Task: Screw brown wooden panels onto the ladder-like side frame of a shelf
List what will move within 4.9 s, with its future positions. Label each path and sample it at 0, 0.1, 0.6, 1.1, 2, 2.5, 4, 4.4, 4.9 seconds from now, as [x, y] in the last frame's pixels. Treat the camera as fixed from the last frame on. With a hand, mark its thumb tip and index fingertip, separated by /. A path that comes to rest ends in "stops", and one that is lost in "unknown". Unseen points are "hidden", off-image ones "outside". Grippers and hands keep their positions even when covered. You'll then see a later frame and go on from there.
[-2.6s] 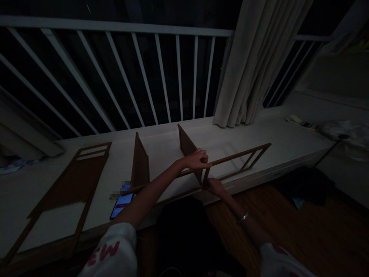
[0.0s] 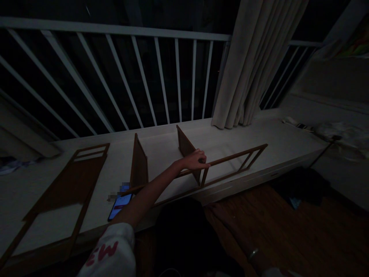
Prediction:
right hand: [210, 204]/[207, 206] [208, 201]/[205, 202] [204, 195]/[204, 197] [206, 192]/[205, 192] [205, 193]/[204, 194] [204, 193]/[203, 194] [204, 193]/[202, 193] [205, 193]/[202, 192] [205, 192]/[201, 188]

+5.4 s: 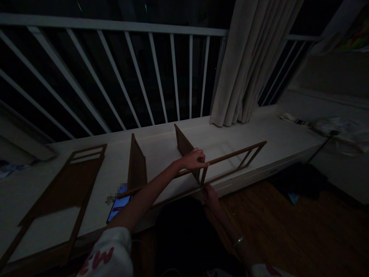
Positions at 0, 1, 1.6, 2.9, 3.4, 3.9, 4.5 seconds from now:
brown wooden shelf panel: [185, 147] [185, 147] [188, 148] [192, 149] stops
right hand: [205, 191]/[201, 188] [205, 191]/[206, 190] [206, 192]/[205, 191] [207, 194]/[205, 195] [205, 193]/[204, 193] [205, 195]/[204, 190] [207, 191]/[209, 190]

